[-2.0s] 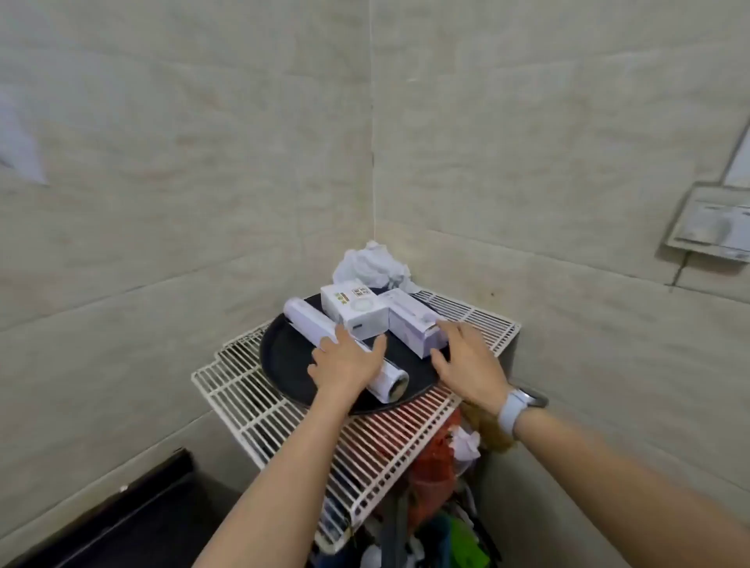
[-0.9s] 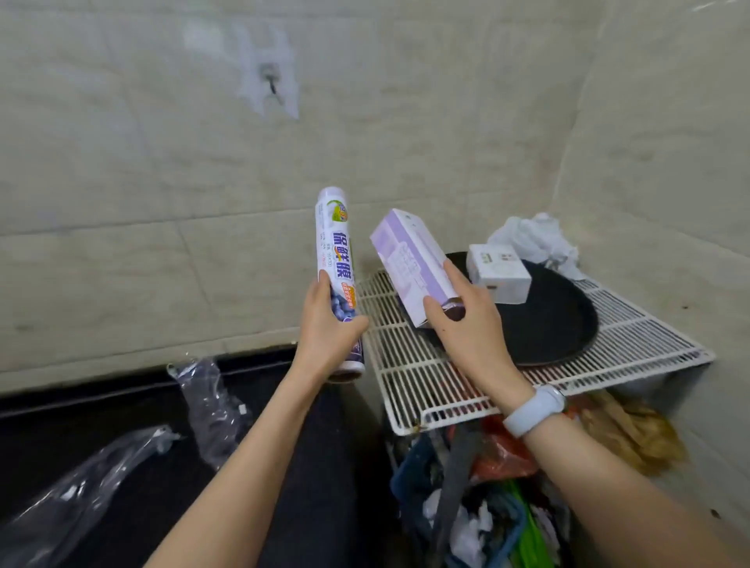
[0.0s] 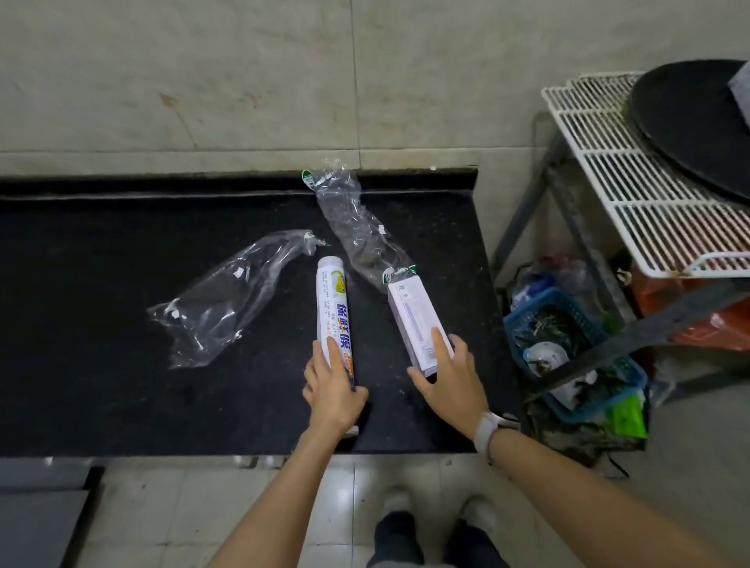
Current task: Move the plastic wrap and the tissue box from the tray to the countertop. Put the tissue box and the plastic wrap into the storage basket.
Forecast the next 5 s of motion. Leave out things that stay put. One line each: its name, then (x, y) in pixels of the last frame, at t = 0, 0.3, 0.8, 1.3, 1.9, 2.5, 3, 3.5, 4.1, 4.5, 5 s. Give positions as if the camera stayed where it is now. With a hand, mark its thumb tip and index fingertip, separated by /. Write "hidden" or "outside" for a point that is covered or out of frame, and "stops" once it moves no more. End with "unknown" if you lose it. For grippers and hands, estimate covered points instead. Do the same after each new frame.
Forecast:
thick plastic wrap roll: (335, 340) (317, 348) (317, 348) (317, 348) (317, 348) (317, 348) (317, 348) (317, 348) (317, 348) (317, 348) hidden
purple and white carton: (418, 323) (420, 326) (420, 326) (420, 326) (420, 326) (420, 326) (420, 326) (413, 321) (344, 318) (247, 302) outside
full white tissue pack: (742, 91) (742, 91) (742, 91) outside (705, 11) (275, 335) (254, 380) (266, 371) (283, 361) (157, 362) outside
left hand: (360, 387)/(328, 337) (400, 282)/(390, 254) (743, 92)/(734, 60) (726, 151)/(698, 122) (613, 55)/(600, 52) (227, 388)/(217, 369) (222, 408)/(214, 401) (287, 372)/(237, 381) (297, 371)/(250, 341) (173, 369)/(122, 348) outside
right hand: (411, 366)/(436, 326) (481, 289)/(471, 275) outside outside outside (269, 357)/(272, 310) (281, 412)/(276, 381) (403, 352)/(402, 304) (342, 339)/(336, 293) (251, 318)/(244, 269) outside

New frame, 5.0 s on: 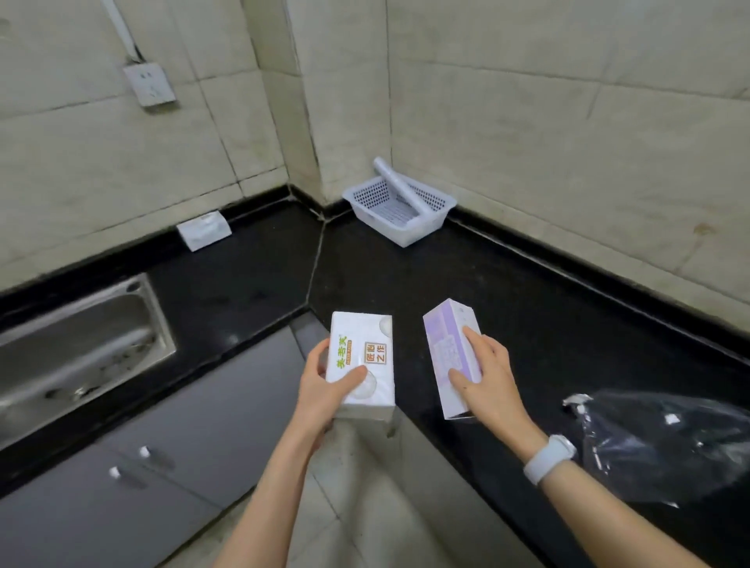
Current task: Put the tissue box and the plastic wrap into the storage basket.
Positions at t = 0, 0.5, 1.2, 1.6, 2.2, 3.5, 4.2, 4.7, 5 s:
purple and white carton: (455, 357) (319, 264) (289, 203) (290, 196) (283, 193) (369, 199) (373, 174) (363, 160) (360, 163)
full white tissue pack: (362, 364) (245, 276) (243, 201) (250, 194) (239, 196) (249, 192) stops
left hand: (364, 369)/(338, 338) (255, 284)/(236, 283) (257, 212)/(257, 223) (270, 217)/(265, 213) (253, 218)/(252, 200) (360, 201)/(354, 191) (370, 194)/(372, 177) (360, 178)/(363, 166) (354, 183)/(352, 166)
right hand: (453, 370)/(465, 328) (325, 277)/(336, 251) (295, 217)/(303, 201) (295, 210)/(302, 195) (288, 208)/(295, 193) (375, 221)/(374, 202) (385, 189)/(397, 171) (400, 161)/(402, 152) (394, 176)/(395, 173)

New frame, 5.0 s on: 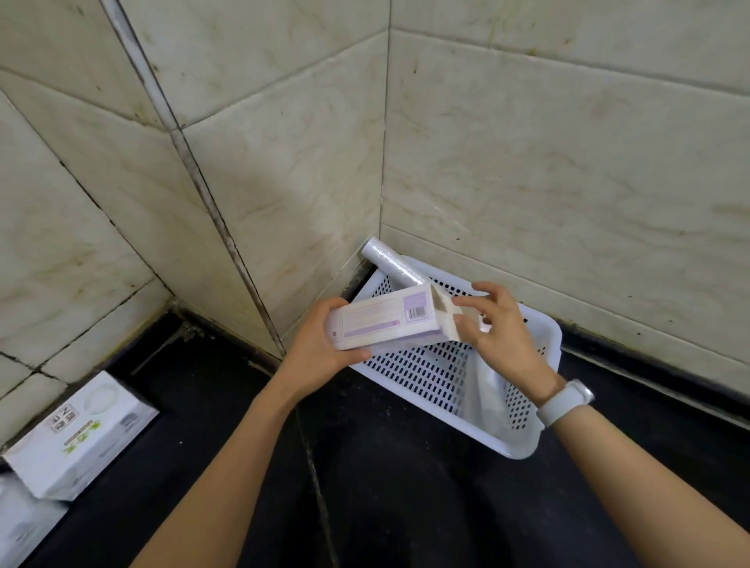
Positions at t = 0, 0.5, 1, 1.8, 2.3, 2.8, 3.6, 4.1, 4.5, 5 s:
purple and white carton: (389, 320) (366, 326) (373, 318) (366, 349) (361, 355) (342, 357) (319, 353) (302, 374) (302, 366) (303, 366)
small white roll of plastic bags: hidden hidden hidden hidden hidden hidden (402, 327) (403, 337) (389, 333) (383, 335)
left hand: (371, 351)/(350, 303) (351, 360)/(330, 312) (371, 354)/(341, 317) (349, 376)/(335, 324) (360, 381)/(349, 330) (350, 378)/(336, 333) (322, 378)/(305, 333) (298, 414)/(272, 372) (299, 400)/(271, 360) (308, 396)/(274, 358)
right hand: (456, 317)/(450, 302) (415, 338)/(410, 306) (429, 344)/(428, 293) (426, 327)/(404, 308) (401, 341)/(406, 328) (371, 338)/(376, 336) (436, 317)/(431, 310) (433, 316)/(431, 301) (402, 316)/(405, 328) (388, 339)/(401, 334)

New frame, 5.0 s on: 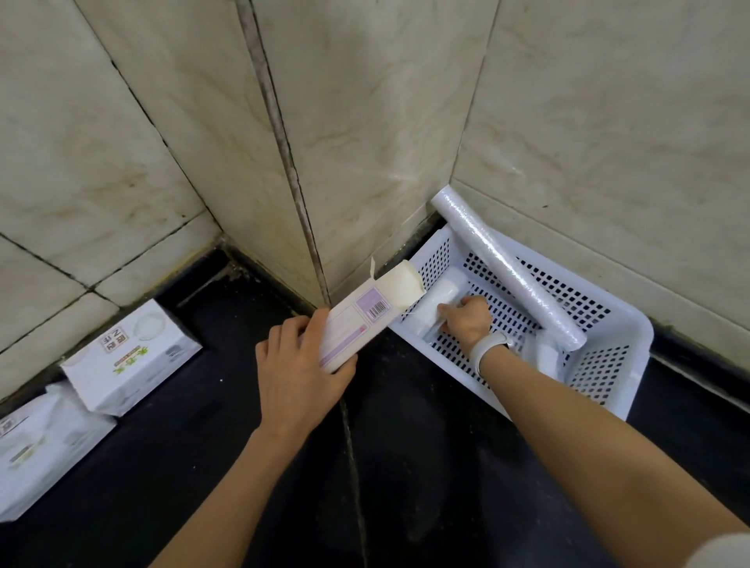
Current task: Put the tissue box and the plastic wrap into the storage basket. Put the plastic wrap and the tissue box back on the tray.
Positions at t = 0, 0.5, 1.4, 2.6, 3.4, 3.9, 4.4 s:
purple and white carton: (350, 327) (362, 410) (387, 504) stops
left hand: (353, 359)/(321, 313) (359, 440)/(334, 382) outside unknown
right hand: (441, 310)/(455, 306) (478, 352)/(475, 329) outside unknown

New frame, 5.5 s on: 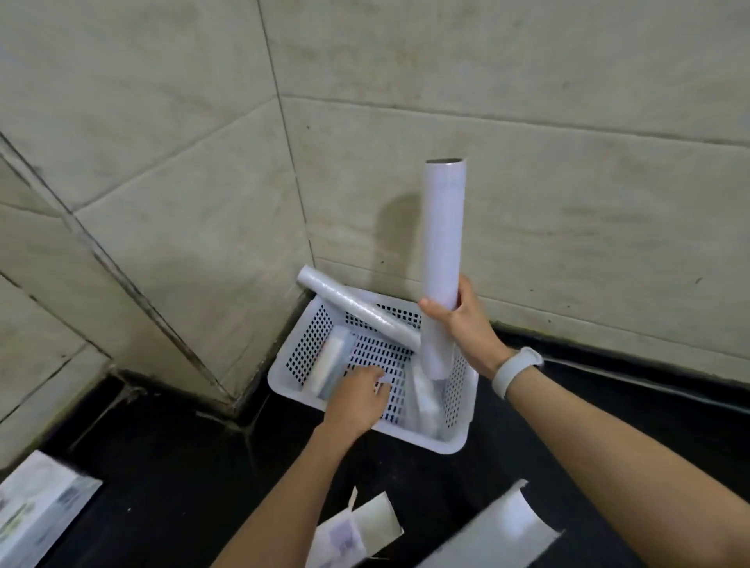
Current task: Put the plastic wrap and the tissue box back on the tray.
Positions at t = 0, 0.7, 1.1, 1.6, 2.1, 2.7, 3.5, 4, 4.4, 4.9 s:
thick plastic wrap roll: (442, 267) (365, 330) (361, 338) (361, 328) (371, 367) stops
thin plastic wrap roll: (361, 309) (361, 309) (361, 309) (361, 309) (361, 309) (361, 309) (361, 309) (361, 309) (364, 319) (517, 375)
flattened roll of clear plastic bags: (424, 398) (424, 398) (424, 398) (424, 398) (421, 418) (421, 417) (405, 348) (345, 342) (310, 344) (412, 377)
left hand: (386, 380)/(383, 374) (328, 376)/(321, 360) (343, 347)/(348, 310) (343, 336)/(351, 301) (343, 386)/(339, 373) (341, 386)/(336, 375) (349, 367)/(348, 350) (349, 354)/(352, 351) (318, 356)/(323, 347) (403, 381)/(409, 361)
right hand: (417, 300)/(436, 273) (366, 346)/(373, 314) (389, 362)/(391, 328) (418, 371)/(409, 351) (419, 408)/(384, 399) (419, 417)/(410, 417) (404, 329)/(406, 323) (393, 324)/(389, 322) (397, 353)/(399, 334) (513, 419)/(524, 385)

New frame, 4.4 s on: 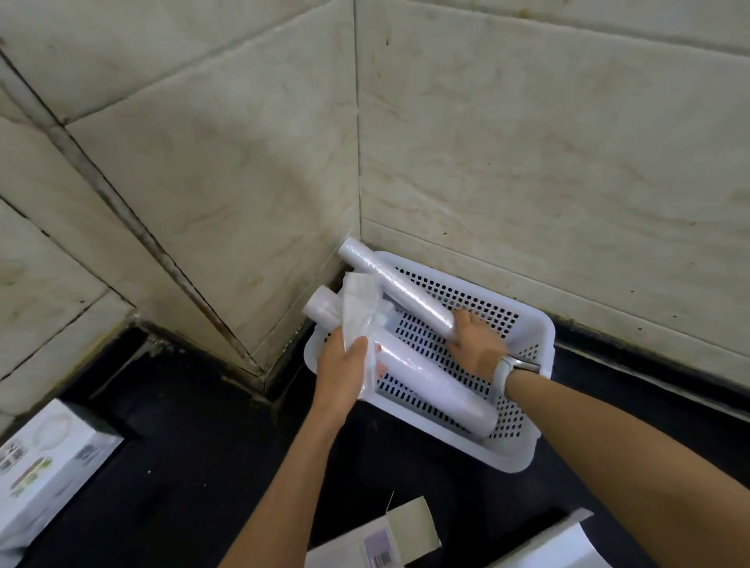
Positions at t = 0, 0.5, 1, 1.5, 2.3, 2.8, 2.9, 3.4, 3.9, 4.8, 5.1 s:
thin plastic wrap roll: (412, 297) outside hidden hidden hidden hidden hidden hidden hidden hidden hidden
flattened roll of clear plastic bags: (361, 328) (525, 427) hidden hidden hidden hidden hidden hidden hidden hidden hidden
left hand: (364, 340)/(371, 329) (475, 392)/(485, 368) outside unknown
right hand: (447, 340)/(451, 319) (615, 461)/(632, 420) unknown

